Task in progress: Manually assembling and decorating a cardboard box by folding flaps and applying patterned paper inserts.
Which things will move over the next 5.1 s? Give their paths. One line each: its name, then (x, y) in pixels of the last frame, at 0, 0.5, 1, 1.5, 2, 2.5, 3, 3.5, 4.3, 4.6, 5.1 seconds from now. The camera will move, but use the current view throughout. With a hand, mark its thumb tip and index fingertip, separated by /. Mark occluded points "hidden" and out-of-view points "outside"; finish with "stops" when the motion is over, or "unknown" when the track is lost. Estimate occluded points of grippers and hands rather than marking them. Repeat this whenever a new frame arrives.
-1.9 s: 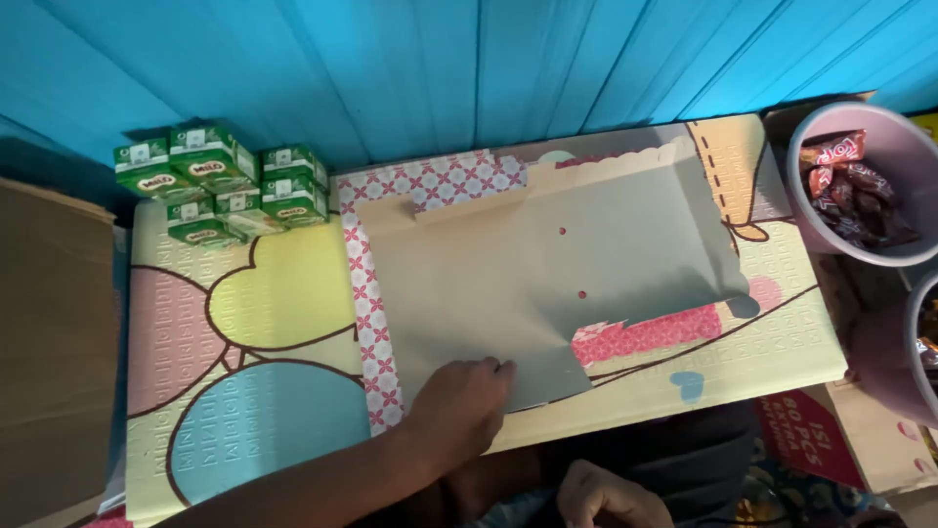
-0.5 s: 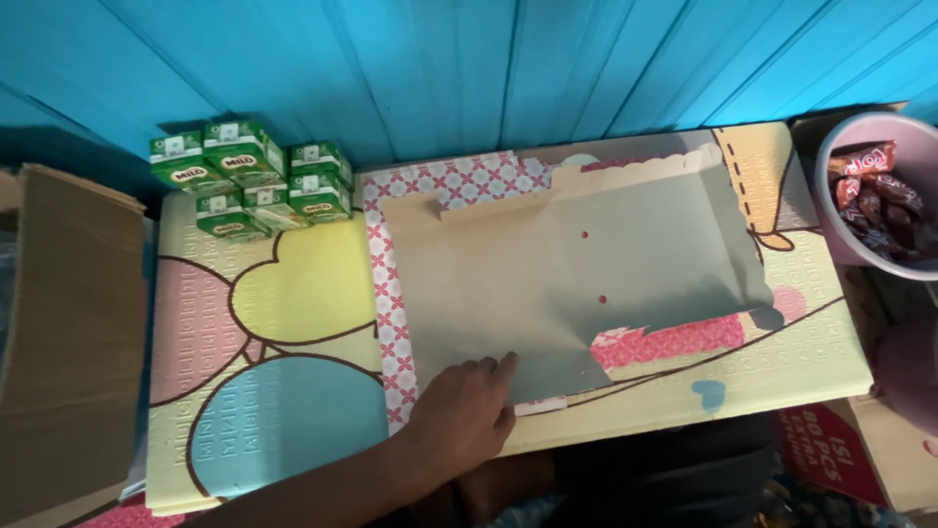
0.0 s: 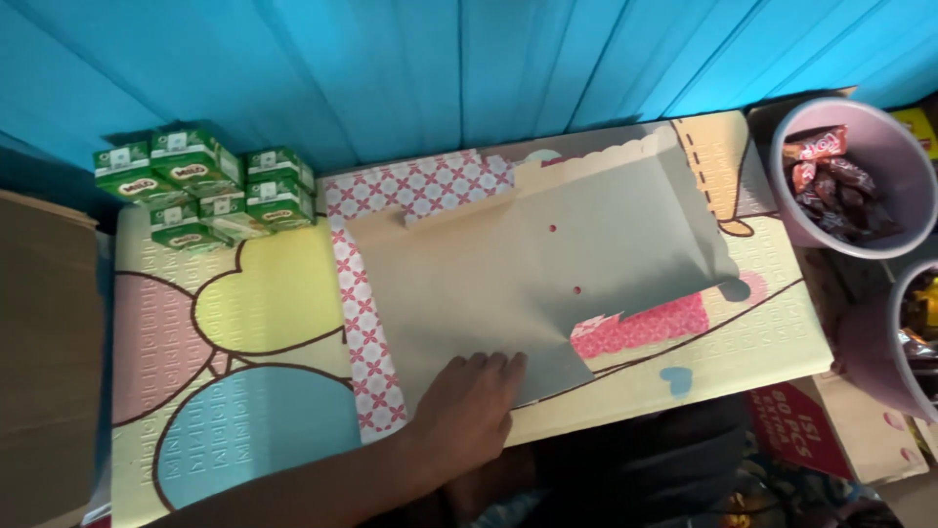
unfolded cardboard box with pink patterned exterior: (532, 267) (530, 264) (532, 262) (528, 254) (532, 257) (531, 255) (526, 257) (521, 258) (514, 255) (517, 256) (523, 259)
left hand: (493, 408)/(510, 366) (477, 399)/(508, 352) (454, 442)/(466, 317) (476, 418)/(459, 297) (462, 415)/(442, 305) (463, 411)/(442, 304) stops

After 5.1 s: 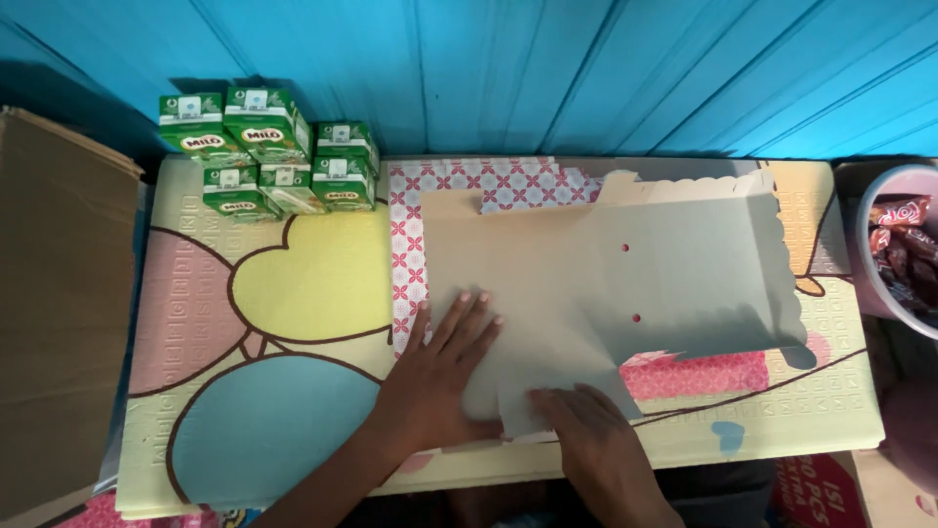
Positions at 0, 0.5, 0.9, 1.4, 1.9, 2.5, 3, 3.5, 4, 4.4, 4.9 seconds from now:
right hand: (550, 437)/(536, 397) (562, 422)/(544, 384) (526, 470)/(560, 412) (507, 467)/(565, 401) (504, 450)/(563, 382) (499, 458)/(565, 400) (493, 444)/(559, 380) (493, 445)/(542, 381) (479, 449)/(528, 385) (470, 439)/(530, 370) (467, 434)/(516, 363)

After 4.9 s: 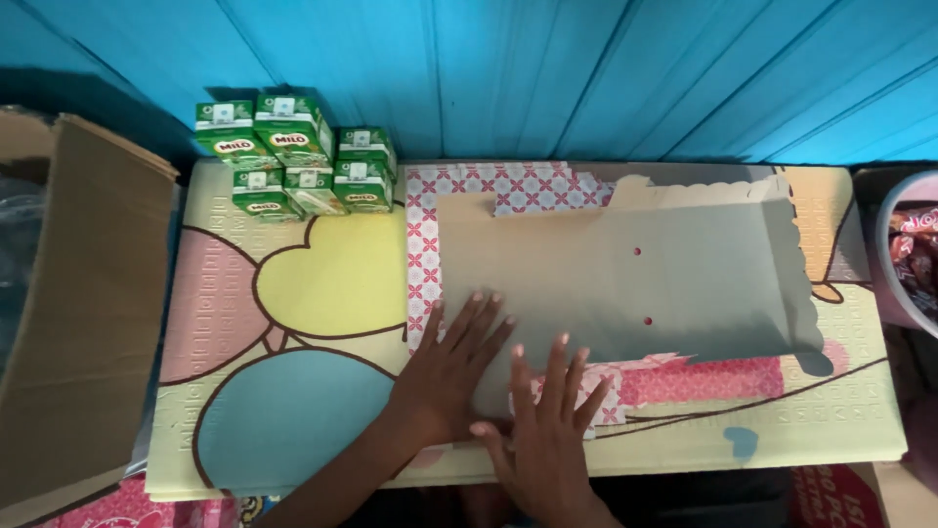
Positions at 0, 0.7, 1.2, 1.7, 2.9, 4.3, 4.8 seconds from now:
left hand: (510, 416)/(511, 319) (514, 424)/(508, 323) (512, 422)/(507, 325) (513, 424)/(510, 325) (507, 427)/(507, 322) (641, 376)/(635, 286) (633, 374)/(632, 284)
right hand: (474, 427)/(522, 358) (470, 474)/(520, 406) (471, 478)/(521, 409) (494, 444)/(520, 406) (599, 429)/(586, 389) (565, 465)/(623, 407) (543, 466)/(605, 409)

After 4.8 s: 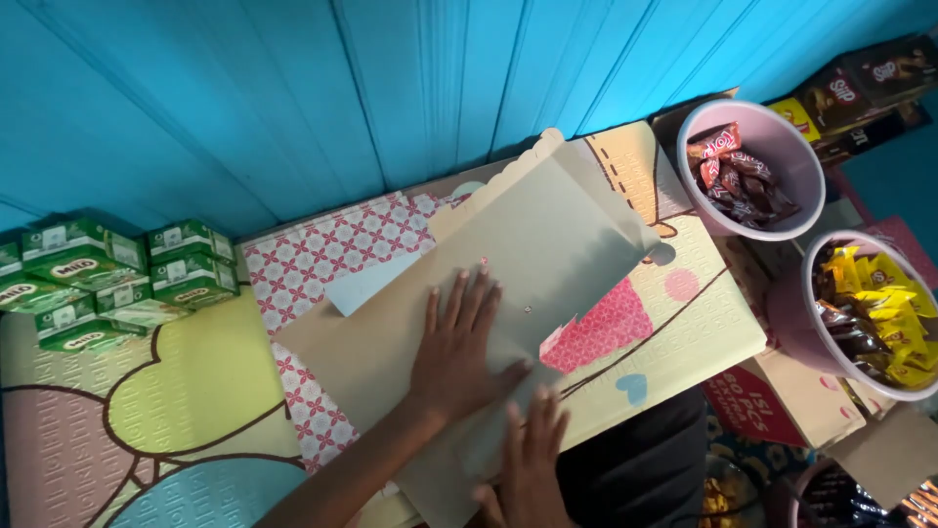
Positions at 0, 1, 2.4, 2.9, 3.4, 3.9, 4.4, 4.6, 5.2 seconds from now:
left hand: (524, 365)/(495, 284) (512, 374)/(494, 297) (497, 385)/(491, 316) (490, 396)/(486, 329) (483, 405)/(476, 331) (473, 408)/(469, 339) (465, 415)/(460, 343) (462, 423)/(461, 348) (463, 427)/(460, 350)
right hand: (471, 486)/(512, 408) (484, 506)/(518, 415) (491, 499)/(530, 417) (494, 495)/(534, 419) (490, 487)/(532, 413) (483, 478)/(523, 405) (474, 472)/(512, 396) (476, 464)/(510, 388) (483, 483)/(519, 407)

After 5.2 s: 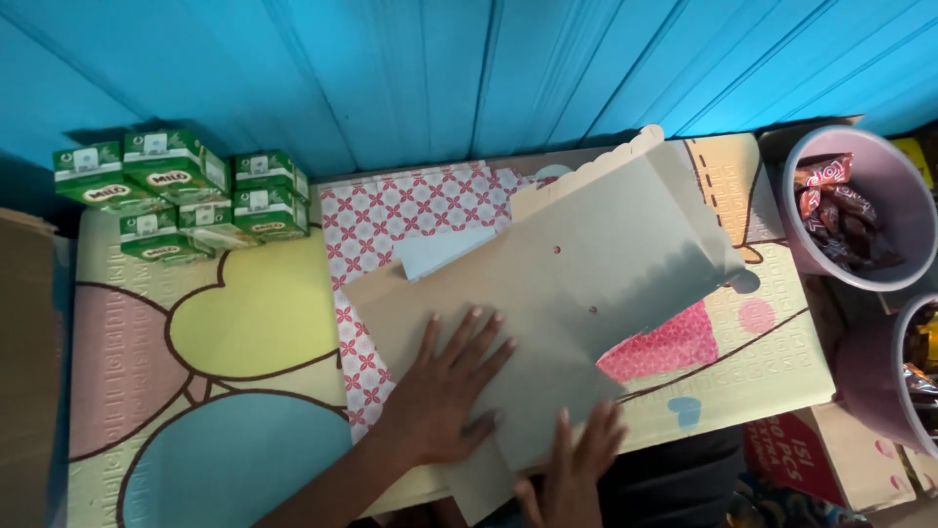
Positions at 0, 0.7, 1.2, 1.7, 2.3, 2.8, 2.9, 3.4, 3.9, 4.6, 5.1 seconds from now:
unfolded cardboard box with pink patterned exterior: (547, 296) (540, 306) (540, 303) (535, 300) (541, 310) (554, 362) (551, 367) (530, 390) (473, 380) (460, 372) (458, 366)
left hand: (500, 420)/(512, 342) (515, 473)/(499, 423) (506, 447)/(503, 434) (513, 481)/(489, 411) (505, 454)/(504, 435) outside/(575, 497) outside/(596, 520) outside/(574, 493) (536, 395)/(537, 340) (528, 392)/(532, 332) (538, 394)/(539, 334)
right hand: (508, 478)/(560, 412) (561, 442)/(542, 418) (558, 434)/(543, 428) (574, 413)/(559, 395) (571, 459)/(623, 407) (596, 470)/(625, 401) (617, 475)/(634, 404) (674, 405)/(632, 344) (588, 330)/(585, 285) (577, 328)/(568, 313) (570, 343)/(567, 338)

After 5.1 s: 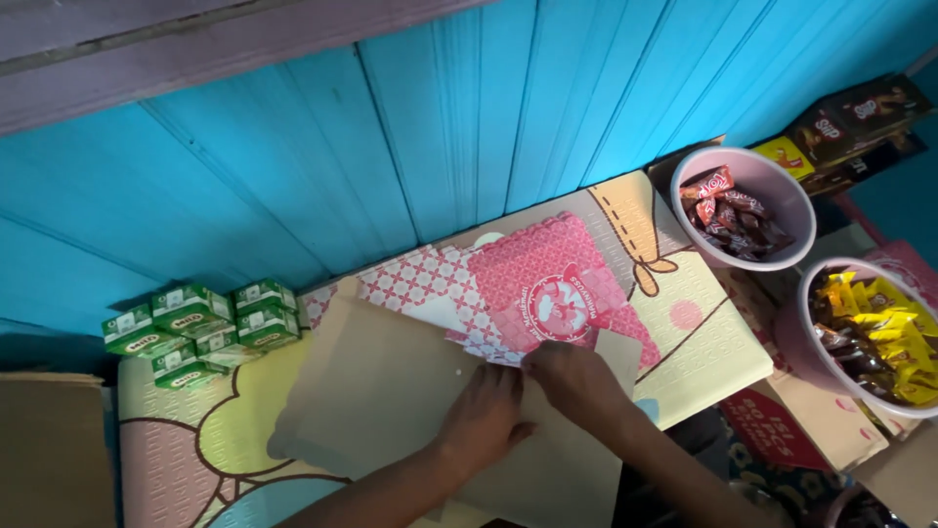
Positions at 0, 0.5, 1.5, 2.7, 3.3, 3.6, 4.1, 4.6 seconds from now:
unfolded cardboard box with pink patterned exterior: (451, 415) (454, 414) (460, 406) (464, 411) (467, 408) (470, 405) (465, 406) (457, 410)
left hand: (530, 424)/(516, 370) (537, 427)/(521, 368) (554, 423)/(547, 371) (578, 440)/(561, 383) (593, 444)/(572, 380) (607, 469)/(579, 385) (564, 464)/(563, 400) (499, 428)/(517, 376)
right hand: (540, 371)/(537, 367) (547, 356)/(540, 351) (565, 370)/(555, 364) (590, 370)/(576, 357) (593, 369)/(585, 358) (593, 378)/(583, 363) (597, 390)/(582, 372) (597, 393)/(572, 372)

